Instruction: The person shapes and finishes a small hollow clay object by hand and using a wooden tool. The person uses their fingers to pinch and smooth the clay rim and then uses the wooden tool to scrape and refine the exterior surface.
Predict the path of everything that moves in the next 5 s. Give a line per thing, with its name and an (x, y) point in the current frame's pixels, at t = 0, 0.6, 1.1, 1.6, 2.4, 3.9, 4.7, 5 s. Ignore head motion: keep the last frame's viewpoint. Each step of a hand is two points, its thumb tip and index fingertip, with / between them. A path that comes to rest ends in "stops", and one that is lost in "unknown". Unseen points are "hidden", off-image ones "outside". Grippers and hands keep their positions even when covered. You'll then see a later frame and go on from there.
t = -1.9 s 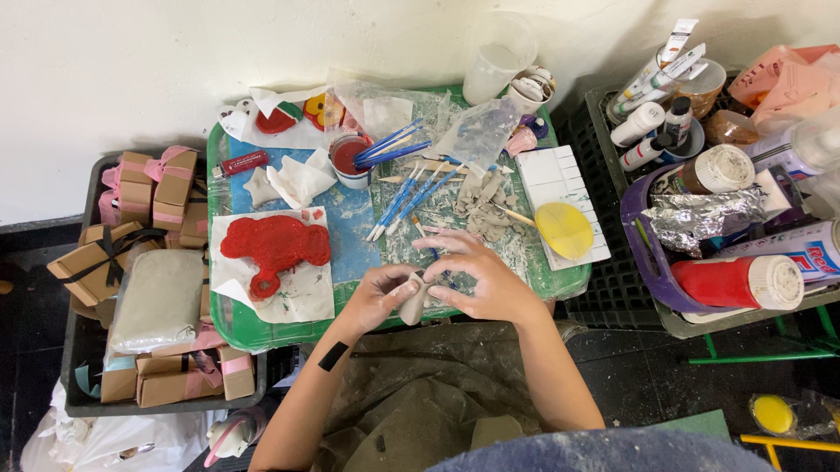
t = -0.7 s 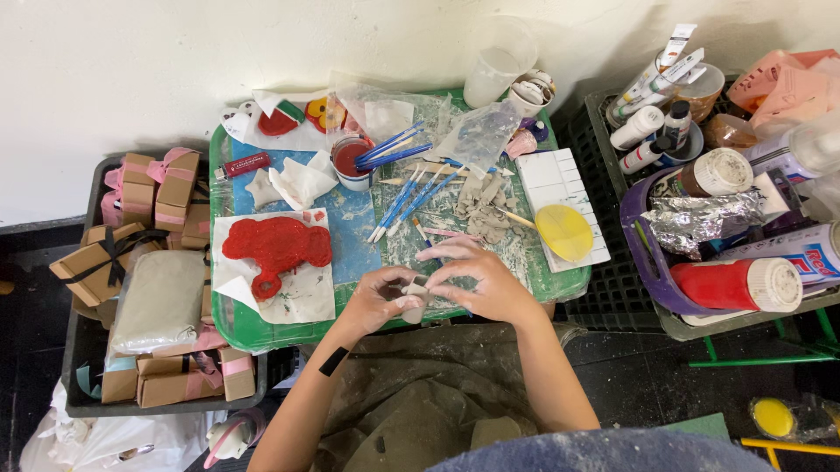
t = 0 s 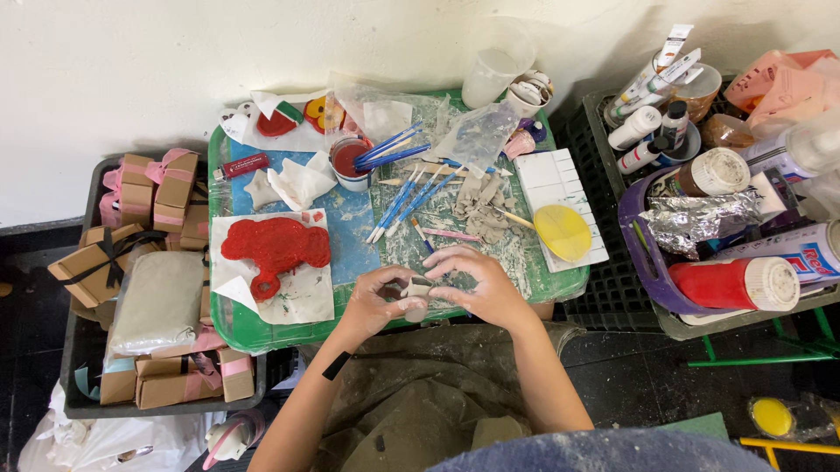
small hollow grey clay sleeve: (416, 299) (413, 283) (415, 278) (419, 278) (421, 277) (411, 268) (409, 278) (411, 279)
left hand: (421, 303)/(415, 281) (420, 295)/(418, 267) (423, 288)/(415, 262) (420, 284)/(421, 260) (425, 283)/(420, 260) (423, 274)/(418, 249) (421, 285)/(412, 258) (424, 286)/(415, 259)
right hand: (434, 295)/(434, 278) (425, 289)/(428, 283) (432, 282)/(433, 272) (426, 280)/(432, 273) (428, 283)/(434, 277) (492, 233)/(488, 224) (423, 283)/(424, 266) (426, 290)/(430, 282)

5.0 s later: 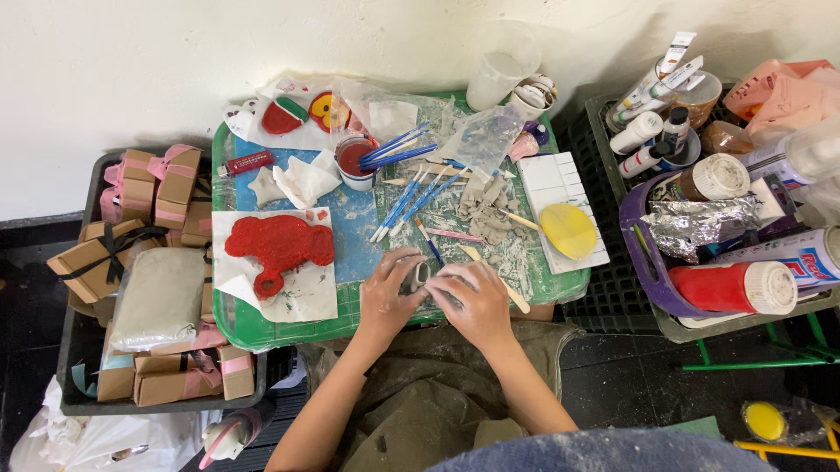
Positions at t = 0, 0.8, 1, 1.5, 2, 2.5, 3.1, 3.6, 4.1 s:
small hollow grey clay sleeve: (416, 278) (418, 285) (416, 283) (407, 279) (398, 273) (397, 277) (393, 285) stops
flat wooden sculpting tool: (500, 282) (500, 282) (500, 282) (500, 282) (516, 266) (499, 272) (436, 294) (445, 282) (429, 289)
left hand: (428, 285)/(420, 259) (433, 291)/(421, 268) (429, 289)/(419, 266) (422, 284)/(410, 260) (414, 282)/(401, 259) (416, 285)/(400, 268) (403, 296)/(393, 287) (397, 289)/(387, 281) (401, 289)/(393, 281)
right hand: (430, 289)/(435, 281) (439, 287)/(441, 278) (444, 283)/(446, 276) (472, 273)/(475, 269) (491, 276)/(497, 264) (497, 284)/(497, 267) (442, 307)/(436, 293) (453, 297)/(444, 284) (437, 306)/(431, 291)

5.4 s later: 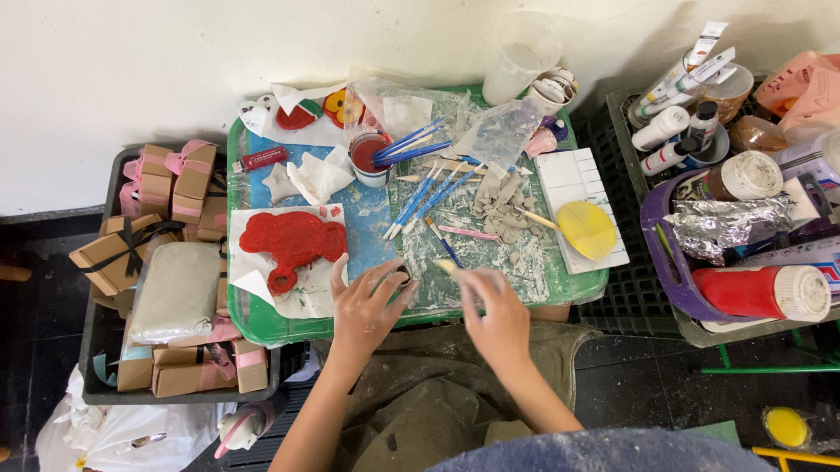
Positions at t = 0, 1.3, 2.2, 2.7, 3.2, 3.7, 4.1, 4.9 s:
small hollow grey clay sleeve: (400, 278) (396, 289) (379, 279) (395, 281) (396, 293) (396, 294) (392, 290) (390, 289)
flat wooden sculpting tool: (453, 271) (496, 268) stops
dark red lighter: (262, 159) (262, 159) (348, 197) (396, 267) (395, 286) (393, 289) (392, 284) (387, 282)
left hand: (412, 285)/(401, 280) (409, 294)/(403, 270) (393, 286)/(394, 264) (405, 293)/(396, 260) (406, 305)/(401, 273) (405, 306)/(403, 271) (405, 300)/(401, 270) (405, 296)/(397, 266)
right hand: (466, 289)/(460, 275) (399, 233)/(390, 220) (335, 194)/(337, 182) (389, 277)/(388, 261) (389, 304)/(380, 288) (394, 306)/(381, 280) (394, 293)/(391, 277) (388, 290)/(388, 279)

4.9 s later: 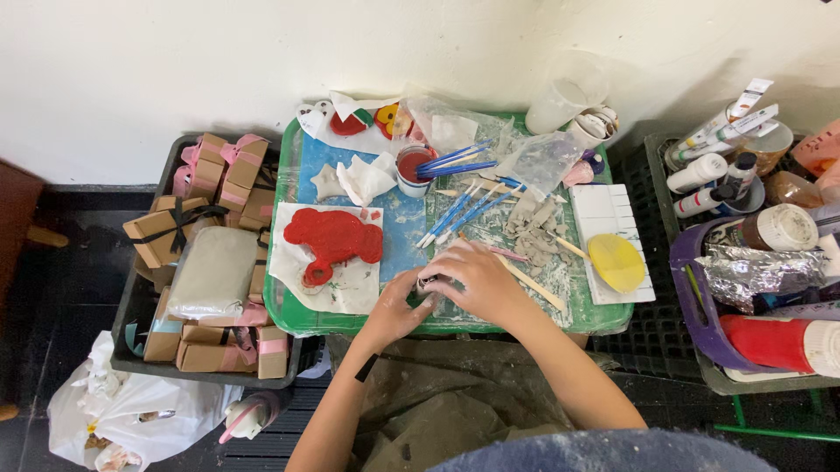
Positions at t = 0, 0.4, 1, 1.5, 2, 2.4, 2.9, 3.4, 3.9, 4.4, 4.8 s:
small hollow grey clay sleeve: (423, 291) (422, 291) (418, 274) (419, 275) (420, 278) (416, 281) (416, 282) (416, 281) (414, 276) (417, 273) (411, 278)
dark red lighter: (425, 282) (423, 283) (417, 263) (420, 264) (417, 261) (412, 264) (413, 265) (415, 264) (412, 261) (415, 262) (414, 270)
left hand: (436, 300)/(432, 270) (433, 300)/(429, 269) (428, 278)/(420, 259) (426, 281)/(421, 260) (415, 275)/(418, 260) (412, 278)/(417, 265) (416, 279)/(422, 266) (417, 277)/(422, 262) (413, 275)/(414, 257) (418, 274)/(418, 253) (422, 280)/(413, 258)
right hand: (427, 289)/(428, 279) (427, 293)/(426, 282) (450, 276)/(445, 260) (440, 282)/(436, 265) (438, 289)/(435, 268) (425, 296)/(428, 271) (425, 294)/(427, 272) (428, 294)/(428, 275) (423, 303)/(424, 285) (426, 305)/(426, 272) (509, 287)/(520, 276)

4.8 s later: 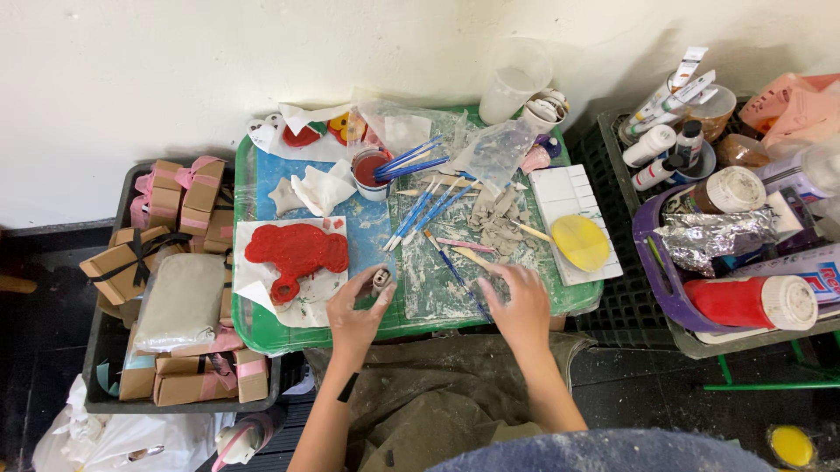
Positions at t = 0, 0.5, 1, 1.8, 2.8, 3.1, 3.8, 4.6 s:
small hollow grey clay sleeve: (379, 285) (407, 277) (421, 271) stops
flat wooden sculpting tool: (486, 265) (490, 266) (474, 271) (446, 279) (450, 283) (450, 284) (456, 276) (491, 253)
dark red lighter: (381, 277) (408, 270) (422, 264) (425, 264) (425, 269) (425, 269) (424, 269) (422, 263)
left hand: (391, 285)/(379, 265) (422, 278)/(410, 259) (424, 279)/(418, 254) (427, 281)/(421, 255) (431, 285)/(432, 259) (432, 286)/(432, 259) (433, 285)/(433, 256) (423, 278)/(417, 243)
right hand: (479, 281)/(488, 268) (491, 275)/(497, 264) (488, 290)/(478, 274) (466, 298)/(453, 279) (468, 301)/(456, 284) (467, 300)/(455, 285) (466, 289)/(461, 282) (499, 271)/(489, 240)

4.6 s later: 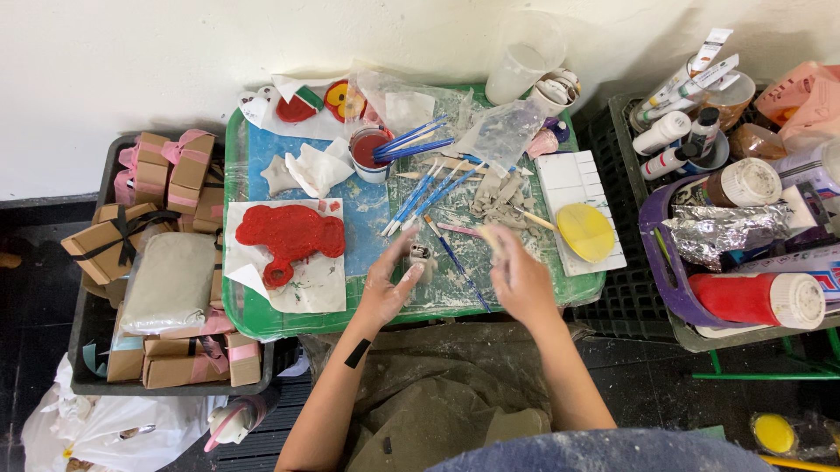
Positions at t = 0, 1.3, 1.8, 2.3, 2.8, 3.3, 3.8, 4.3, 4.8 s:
flat wooden sculpting tool: (492, 243) (446, 264) (435, 263) (434, 264) (435, 262) (518, 208) (440, 259) (434, 256) (433, 255)
right hand: (498, 261)/(489, 229) (450, 273)/(445, 261) (442, 274)/(435, 261) (442, 276)/(434, 263) (441, 271)/(434, 261) (519, 229)/(519, 203) (448, 266)/(443, 257) (446, 269)/(433, 254) (440, 266)/(437, 258)

